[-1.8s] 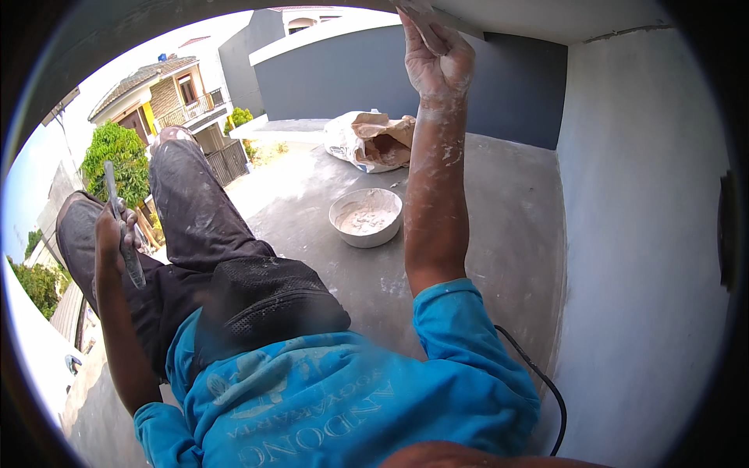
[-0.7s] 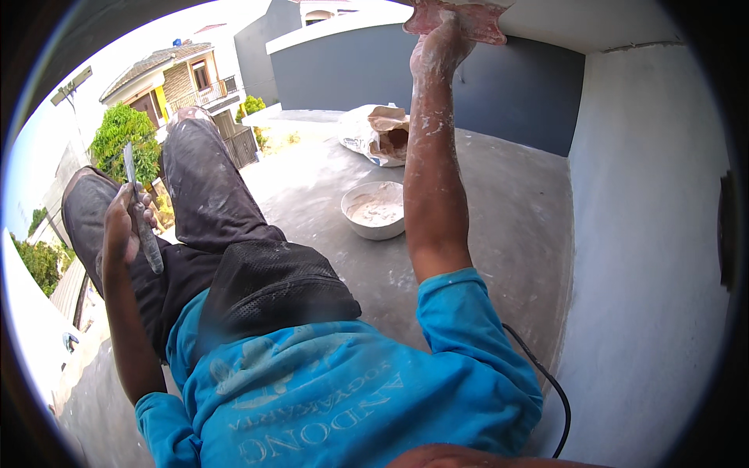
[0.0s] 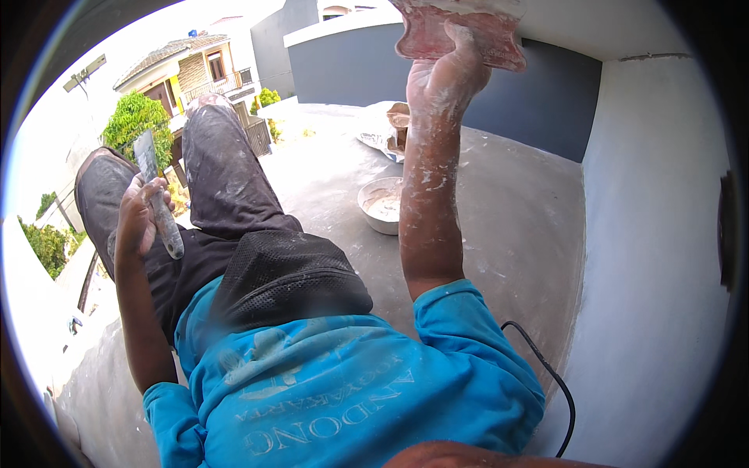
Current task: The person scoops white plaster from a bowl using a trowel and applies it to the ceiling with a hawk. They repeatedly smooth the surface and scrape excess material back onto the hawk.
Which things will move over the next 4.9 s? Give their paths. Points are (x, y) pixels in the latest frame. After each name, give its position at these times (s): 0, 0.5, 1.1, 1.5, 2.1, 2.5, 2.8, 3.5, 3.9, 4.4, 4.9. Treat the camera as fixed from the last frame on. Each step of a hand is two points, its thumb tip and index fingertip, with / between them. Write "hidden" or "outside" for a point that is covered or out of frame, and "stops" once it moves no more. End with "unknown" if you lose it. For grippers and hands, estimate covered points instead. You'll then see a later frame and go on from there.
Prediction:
wide red plaster spreader: (459, 23) (423, 18) (467, 25) (463, 10) (443, 20) (492, 21) (469, 16) (490, 31) (474, 24) stops
right hand: (446, 17)/(452, 5) (439, 9)/(438, 2) (478, 15)/outside outside (452, 9)/outside (497, 11)/outside outside (482, 30)/(494, 20) (460, 10)/(479, 7) outside (457, 22)/(482, 20)

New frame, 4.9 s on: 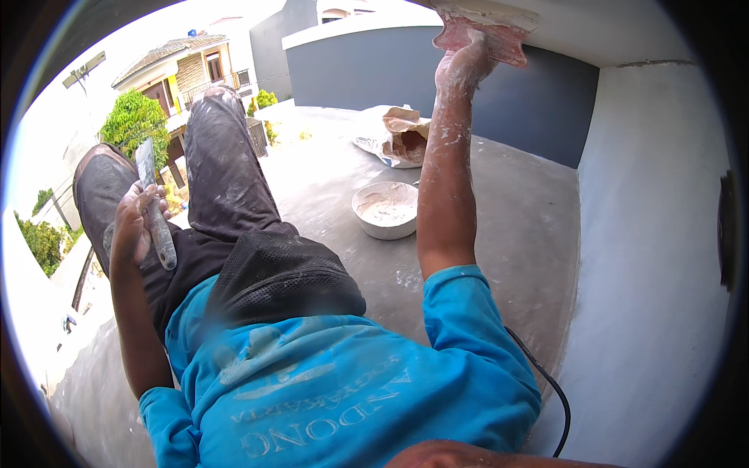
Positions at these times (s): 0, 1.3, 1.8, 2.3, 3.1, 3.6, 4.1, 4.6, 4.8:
wide red plaster spreader: (483, 28) (453, 31) (389, 97) (358, 112) (409, 99) (286, 137) (488, 119) (662, 76) hidden
narrow metal putty knife: (153, 205) (155, 209) (243, 149) (265, 150) (236, 120) (207, 109) (191, 107) (172, 110) (165, 113)
left hand: (153, 185)/(156, 183) (155, 186)/(159, 183) (240, 136)/(253, 144) (266, 121)/(281, 135) (236, 117)/(239, 115) (230, 130)/(218, 94) (190, 115)/(192, 99) (172, 121)/(173, 114) (165, 124)/(168, 117)
right hand: (468, 28)/(492, 26) (459, 45)/(468, 18) (357, 133)/(362, 120) (322, 139)/(328, 115) (401, 126)/(414, 110) (335, 161)/(327, 108) (456, 154)/(492, 125) (630, 43)/(678, 79) unknown

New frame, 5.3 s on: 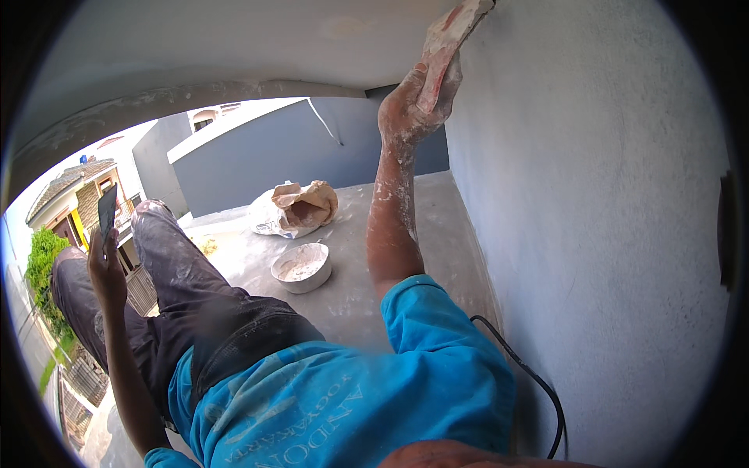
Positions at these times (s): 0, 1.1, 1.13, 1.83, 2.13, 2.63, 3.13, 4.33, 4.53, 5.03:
wide red plaster spreader: (445, 47) (392, 45) (390, 54) (426, 45) (432, 33) (432, 41) (434, 45) (427, 43) (435, 31) outside
narrow metal putty knife: (105, 228) (95, 240) (95, 239) (90, 247) (91, 245) (92, 251) (91, 258) (84, 287) (80, 295) (73, 303)
left hand: (110, 234)/(108, 227) (104, 250)/(100, 242) (103, 249)/(100, 241) (98, 254)/(96, 247) (97, 255)/(94, 247) (98, 260)/(97, 252) (97, 263)/(95, 255) (83, 284)/(91, 283) (76, 290)/(85, 288) (73, 300)/(80, 299)
right hand: (422, 67)/(449, 39) (369, 41)/(404, 22) (370, 48)/(405, 30) (437, 45)/(454, 31) (440, 29)/(456, 19) (426, 50)/(458, 33) (438, 51)/(459, 28) (442, 52)/(455, 27) (452, 39)/(470, 18) (446, 23)/(477, 1)

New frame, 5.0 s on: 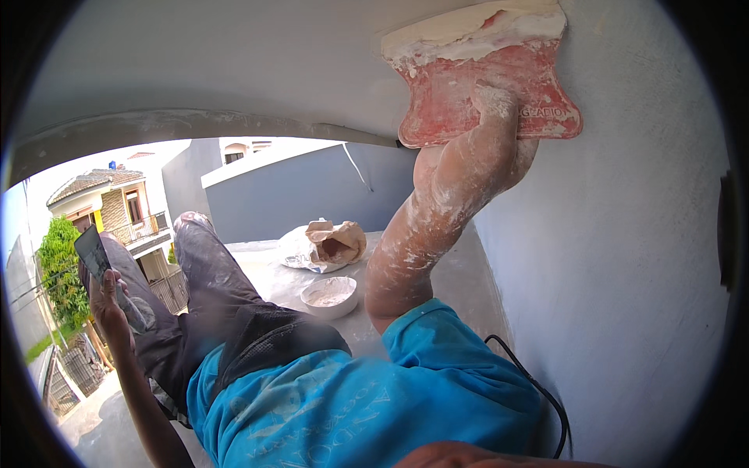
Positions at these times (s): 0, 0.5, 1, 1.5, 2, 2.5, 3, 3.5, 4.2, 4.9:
wide red plaster spreader: (482, 73) (474, 117) (471, 100) (460, 111) (463, 92) (457, 118) (464, 95) (468, 65) (462, 113) (471, 68)
narrow metal putty knife: (105, 275) (99, 295) (94, 295) (95, 299) (96, 300) (90, 307) (93, 308) (89, 311) (85, 323) (76, 326)
left hand: (106, 273)/(114, 275) (95, 289)/(101, 287) (91, 290)/(97, 289) (92, 292)/(98, 291) (93, 292)/(99, 292) (89, 300)/(95, 299) (90, 301)/(95, 299) (87, 305)/(94, 304) (79, 316)/(85, 314) (71, 321)/(76, 314)
right hand: (474, 97)/(495, 76) (449, 118)/(480, 110) (432, 105)/(456, 93) (464, 113)/(472, 102) (470, 82)/(484, 72) (463, 116)/(476, 103) (471, 91)/(486, 77) (477, 59)/(492, 50) (476, 111)/(475, 104) (488, 60)/(497, 50)

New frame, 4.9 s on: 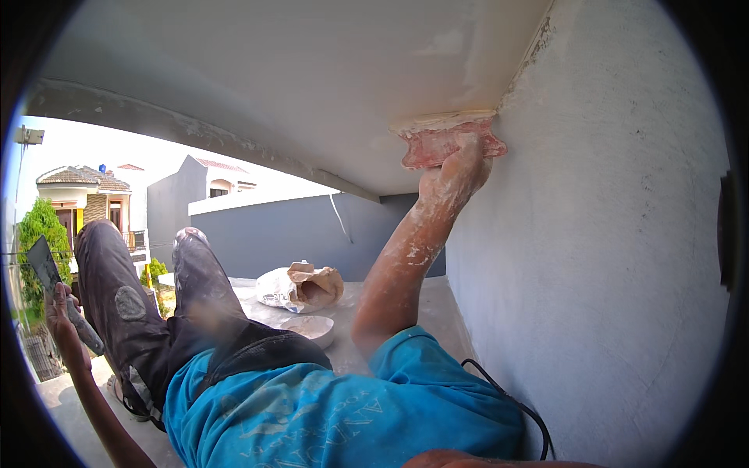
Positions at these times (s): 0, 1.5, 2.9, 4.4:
wide red plaster spreader: (449, 138) (429, 174) (455, 108) (410, 168)
right hand: (461, 133)/(471, 124) (450, 162)/(449, 159) (476, 93)/(483, 79) (396, 167)/(424, 153)

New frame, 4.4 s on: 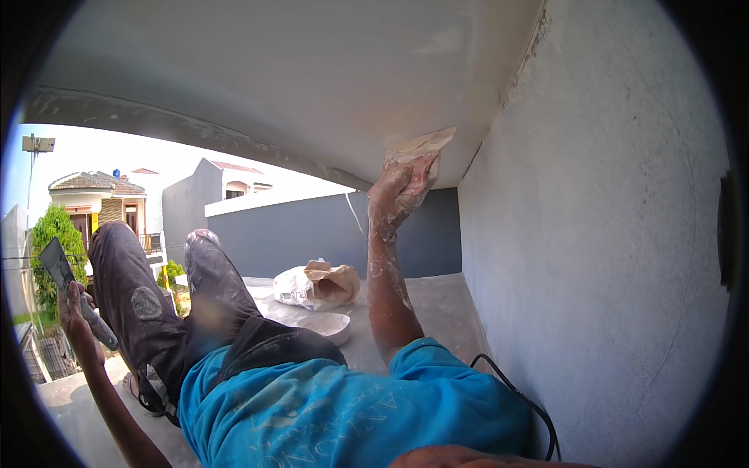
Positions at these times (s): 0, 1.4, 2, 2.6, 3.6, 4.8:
wide red plaster spreader: (418, 161) (455, 73) (434, 179) (451, 155) (463, 97) (324, 213)
narrow metal putty knife: (74, 295) (69, 297) (66, 299) (69, 296) (66, 296) (234, 245)
left hand: (69, 288)/(75, 285) (65, 289)/(70, 284) (64, 289)/(69, 286) (65, 289)/(70, 285) (61, 289)/(66, 286) (232, 231)/(236, 246)
right hand: (404, 162)/(431, 146) (469, 63)/(484, 50) (448, 179)/(456, 167) (464, 153)/(467, 142) (500, 83)/(494, 73) (331, 248)/(348, 205)

